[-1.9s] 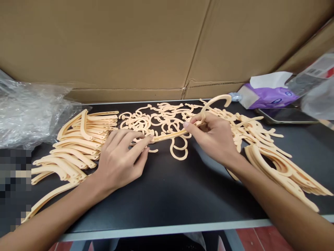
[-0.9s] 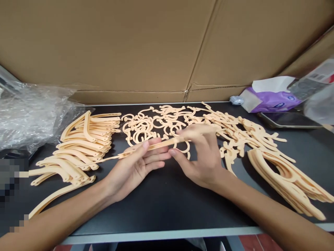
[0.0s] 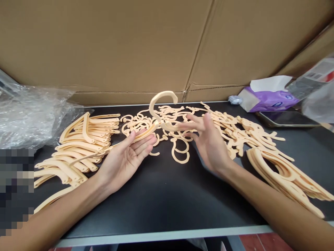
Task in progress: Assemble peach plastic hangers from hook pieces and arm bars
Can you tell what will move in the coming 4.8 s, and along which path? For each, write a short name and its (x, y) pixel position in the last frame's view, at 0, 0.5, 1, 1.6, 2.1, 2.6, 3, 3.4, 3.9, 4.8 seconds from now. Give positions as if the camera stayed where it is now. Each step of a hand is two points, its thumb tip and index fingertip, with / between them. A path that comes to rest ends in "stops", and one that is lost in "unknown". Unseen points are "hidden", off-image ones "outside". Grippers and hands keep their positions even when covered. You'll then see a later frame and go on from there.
peach folding hanger: (158, 123) (163, 114) (172, 110) (169, 109) (163, 117) (163, 115) (160, 118) (159, 123) (163, 160) (163, 182)
left hand: (136, 132)/(144, 130) (135, 131)/(144, 129) (135, 129)/(134, 130) (133, 128)/(127, 136) (133, 126)/(143, 133) (134, 126)/(139, 129) (132, 125)/(134, 129) (133, 127)/(133, 133) (155, 151)/(152, 161) (165, 201)/(172, 166)
right hand: (199, 116)/(182, 120) (181, 131)/(181, 124) (185, 126)/(187, 120) (187, 126)/(186, 120) (185, 130)/(184, 121) (184, 129)/(186, 120) (182, 134)/(183, 128) (183, 135)/(182, 131) (178, 146)/(175, 144) (175, 148)/(174, 154)

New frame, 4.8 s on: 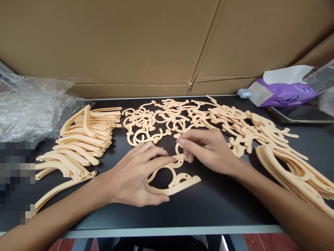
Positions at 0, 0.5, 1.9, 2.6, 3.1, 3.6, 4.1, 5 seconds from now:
peach folding hanger: (166, 178) (165, 180) (176, 175) (176, 175) (175, 176) (239, 186) (261, 177) (294, 165)
left hand: (167, 197)/(175, 162) (150, 188)/(178, 173) (141, 196)/(144, 171) (143, 196)/(145, 171) (142, 197)/(145, 171) (142, 197)/(145, 170) (143, 198)/(145, 171) (142, 198)/(144, 176)
right hand: (180, 143)/(178, 149) (185, 140)/(179, 140) (198, 179)/(189, 161) (198, 181)/(190, 162) (185, 195)/(187, 170) (253, 221)/(257, 192) unknown

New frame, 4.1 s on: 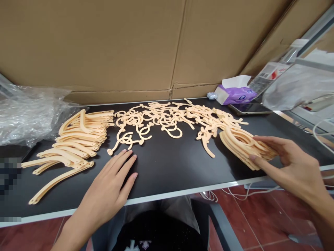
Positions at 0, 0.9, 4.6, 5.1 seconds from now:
peach folding hanger: (220, 151) (242, 142) stops
left hand: (135, 177)/(136, 157) (135, 175)/(136, 161) (113, 123)/(110, 116) unknown

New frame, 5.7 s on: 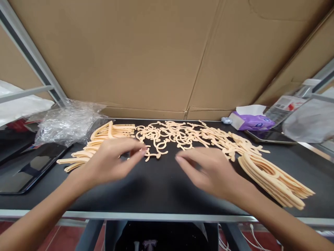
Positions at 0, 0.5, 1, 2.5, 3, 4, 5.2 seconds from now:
peach hanger arm bar: (96, 174) (96, 174) (96, 174) (91, 184) (135, 176) (154, 162) (154, 163)
left hand: (142, 153)/(146, 156) (131, 129)/(132, 132) (127, 127)/(126, 136) (93, 192)/(98, 183) (133, 186)/(143, 176) (152, 160)/(161, 161) (151, 150)/(146, 156)
right hand: (180, 159)/(178, 165) (158, 161)/(158, 161) (161, 160)/(163, 164) (172, 154)/(168, 155) (174, 145)/(167, 142) (181, 137)/(174, 136) (163, 146)/(164, 144)

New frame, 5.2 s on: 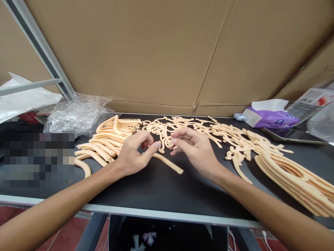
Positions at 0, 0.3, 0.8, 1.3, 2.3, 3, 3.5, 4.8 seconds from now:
peach hanger arm bar: (159, 157) (159, 157) (159, 156) (177, 147) (188, 139) (187, 150) stops
peach hanger hook piece: (167, 138) (160, 136) (146, 122) (154, 135) (153, 138) (160, 145) (156, 146) (155, 151)
left hand: (157, 143)/(151, 149) (161, 147)/(159, 152) (153, 136)/(152, 138) (157, 141)/(156, 144) (160, 143)/(159, 144) (166, 160)/(168, 144) (165, 159)/(165, 158) (163, 160)/(164, 159)
right hand: (171, 139)/(172, 137) (164, 148)/(170, 146) (163, 161)/(166, 157) (173, 143)/(169, 147) (173, 146)/(172, 145) (175, 157)/(171, 158) (175, 155)/(172, 156) (175, 156)/(171, 155)

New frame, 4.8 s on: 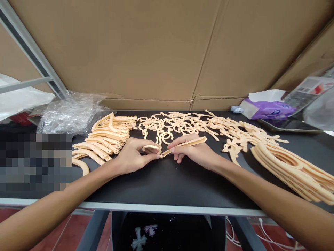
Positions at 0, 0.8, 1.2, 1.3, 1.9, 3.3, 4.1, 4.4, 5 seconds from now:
peach hanger arm bar: (184, 145) (185, 152) (185, 161) (185, 162) (185, 162) (186, 147) (187, 150) (186, 154) (184, 152)
peach hanger hook piece: (152, 147) (154, 151) (155, 151) (155, 152) (156, 156) (154, 154) (156, 156) (158, 156) (159, 155)
left hand: (160, 156)/(160, 155) (160, 158)/(161, 159) (161, 157)/(163, 159) (161, 157)/(162, 160) (162, 159)/(164, 161) (163, 157)/(166, 159) stops
right hand: (171, 151)/(168, 151) (173, 153)/(166, 157) (171, 156)/(165, 160) (172, 157)/(166, 160) (172, 156)/(166, 164) (176, 151)/(171, 154) (174, 152)/(171, 158) (173, 151)/(170, 160) (174, 154)/(172, 163)

